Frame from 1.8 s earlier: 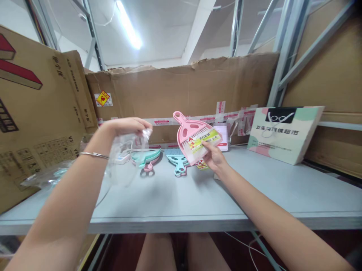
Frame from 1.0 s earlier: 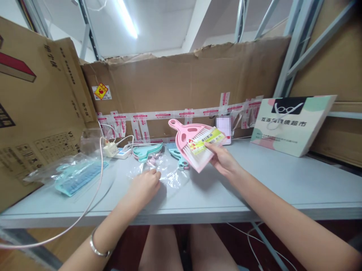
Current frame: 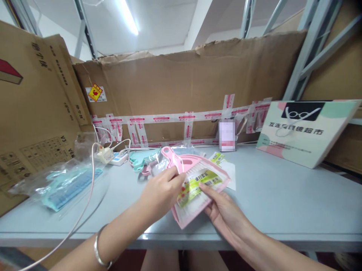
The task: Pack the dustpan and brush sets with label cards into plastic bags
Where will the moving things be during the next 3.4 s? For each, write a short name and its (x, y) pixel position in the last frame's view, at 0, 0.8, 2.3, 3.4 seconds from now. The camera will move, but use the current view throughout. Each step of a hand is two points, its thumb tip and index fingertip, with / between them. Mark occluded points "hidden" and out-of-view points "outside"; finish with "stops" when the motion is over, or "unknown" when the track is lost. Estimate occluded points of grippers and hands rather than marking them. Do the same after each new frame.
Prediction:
pink dustpan and brush set: (196, 184) (191, 155) (181, 154) (179, 154)
clear plastic bag: (171, 162) (181, 144) (183, 161) (181, 159)
left hand: (181, 181)/(185, 181) (178, 158)/(174, 156) (170, 158)/(159, 154) (163, 157)/(161, 164)
right hand: (199, 183)/(198, 177) (196, 158)/(197, 155) (196, 156)/(198, 162) (195, 174)/(191, 163)

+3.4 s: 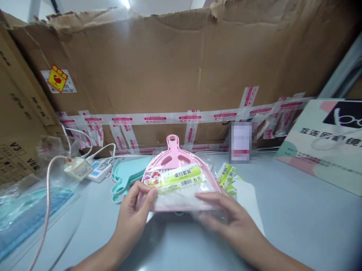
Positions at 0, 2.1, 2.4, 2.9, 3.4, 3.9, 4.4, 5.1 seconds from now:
pink dustpan and brush set: (179, 180) (295, 194) (305, 197) stops
clear plastic bag: (181, 188) (305, 202) (313, 209) stops
teal dustpan: (128, 171) (128, 171) (132, 168) (163, 159) (194, 184) (179, 196) (184, 216) (174, 208)
teal brush with blue bristles: (182, 186) (182, 186) (182, 186) (182, 186) (182, 186) (182, 186) (195, 172) (188, 220)
left hand: (154, 190)/(150, 199) (154, 191)/(163, 179) (133, 181)/(144, 173) (138, 189)/(150, 188) (147, 187)/(159, 179) (157, 184)/(162, 181) (158, 191)/(163, 191) (159, 189)/(166, 183)
right hand: (205, 223)/(197, 195) (312, 180)/(332, 179) (310, 166)/(320, 161) (296, 163)/(295, 159) (213, 176)/(211, 174) (223, 185)/(208, 196) (205, 183)/(199, 182) (204, 201)/(197, 196)

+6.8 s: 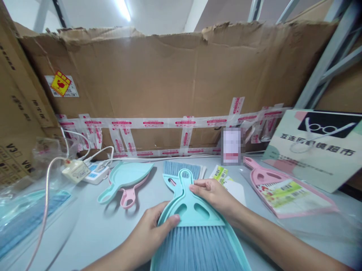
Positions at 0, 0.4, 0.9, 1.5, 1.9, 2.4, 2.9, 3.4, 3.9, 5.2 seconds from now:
teal dustpan: (195, 231) (198, 234) (198, 235) (191, 226) (188, 234) (186, 238) (183, 242) (182, 244) (181, 243) (181, 239)
teal brush with blue bristles: (194, 226) (197, 230) (198, 232) (190, 221) (187, 231) (185, 233) (182, 236) (181, 239) (180, 239) (179, 235)
left hand: (181, 214)/(186, 208) (183, 218)/(186, 218) (184, 219)/(187, 214) (178, 215)/(179, 202) (174, 217)/(176, 202) (168, 210)/(165, 211) (163, 212)/(170, 205) (162, 216)/(165, 220) (164, 221)/(167, 213) (169, 213)/(171, 193)
right hand: (187, 190)/(191, 197) (185, 190)/(181, 191) (186, 186)/(184, 192) (188, 208)/(182, 196) (192, 207)/(187, 206) (191, 210)/(190, 203) (188, 209)/(182, 201) (188, 215)/(190, 217) (186, 218)/(178, 205) (185, 212)/(175, 205)

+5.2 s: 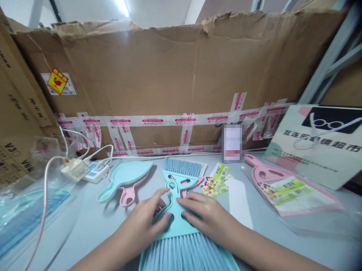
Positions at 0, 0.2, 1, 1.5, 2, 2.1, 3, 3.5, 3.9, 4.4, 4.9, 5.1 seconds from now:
teal dustpan: (181, 237) (181, 234) (176, 222) (172, 204) (167, 195) (167, 194) (182, 189) (185, 186) (193, 176) (197, 176) (198, 195) (183, 208)
teal brush with blue bristles: (179, 233) (179, 231) (173, 214) (168, 196) (164, 187) (163, 187) (178, 182) (180, 180) (189, 168) (192, 168) (191, 186) (177, 200)
label card with white back: (239, 201) (239, 201) (237, 198) (187, 187) (178, 192) (178, 192) (194, 192) (197, 190) (207, 178) (209, 177) (213, 189) (195, 205)
clear plastic bag: hidden hidden hidden hidden hidden hidden (46, 153) (37, 150) (120, 128) (155, 163) (154, 159) (147, 159)
left hand: (169, 212)/(171, 191) (173, 205)/(174, 199) (162, 188)/(166, 190) (157, 183)/(161, 182) (155, 185)/(160, 179) (162, 191)/(162, 180) unknown
right hand: (185, 210)/(175, 203) (185, 209)/(175, 200) (237, 186)/(235, 177) (187, 211)/(176, 202) (179, 259)/(167, 202) (180, 263)/(167, 201) (194, 186)/(192, 180) (196, 185)/(193, 177) (207, 174)/(204, 163) (207, 175)/(206, 167) (210, 181)/(205, 171) (196, 196)/(191, 189)

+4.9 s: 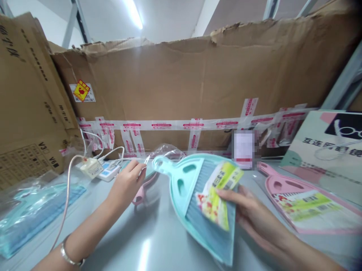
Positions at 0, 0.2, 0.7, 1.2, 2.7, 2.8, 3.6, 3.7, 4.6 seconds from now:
teal dustpan: (203, 199) (188, 211) (187, 208) (196, 190) (186, 178) (188, 178) (180, 173) (180, 171) (181, 174)
teal brush with blue bristles: (196, 190) (183, 203) (183, 196) (192, 182) (185, 174) (186, 172) (179, 166) (178, 164) (180, 170)
label card with white back: (219, 194) (200, 210) (196, 211) (207, 194) (188, 175) (190, 176) (183, 174) (181, 175) (182, 181)
clear plastic bag: (161, 162) (155, 161) (171, 175) (181, 165) (186, 188) (187, 188) (180, 179) (179, 177) (181, 181)
left hand: (144, 169)/(146, 170) (151, 176)/(154, 175) (169, 201)/(177, 195) (167, 191)/(163, 177) (169, 193)/(167, 192) (175, 213)/(164, 175) (163, 197)/(157, 192) (161, 194)/(154, 196) (159, 189)/(153, 185)
right hand: (216, 187)/(211, 176) (201, 201)/(197, 193) (198, 203)/(194, 194) (207, 194)/(205, 182) (208, 184)/(212, 198) (209, 184)/(215, 198) (211, 203)/(207, 183) (211, 198)/(209, 178) (207, 187)/(206, 176)

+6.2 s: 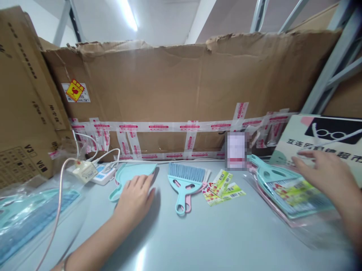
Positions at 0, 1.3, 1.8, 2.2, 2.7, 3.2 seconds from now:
teal dustpan: (134, 174) (176, 195) (149, 174) (155, 177) (180, 214) (183, 223)
teal brush with blue bristles: (185, 181) (185, 181) (186, 185) (197, 200) (180, 205) (182, 214)
left hand: (152, 188)/(155, 177) (157, 184)/(159, 175) (132, 171)/(131, 164) (138, 173)/(138, 165) (169, 194)/(173, 184) (170, 197)/(167, 205)
right hand: (293, 158)/(298, 156) (204, 183)/(195, 182) (194, 190)/(189, 192) (207, 178)/(202, 181) (189, 186)/(184, 184) (185, 189)/(183, 182)

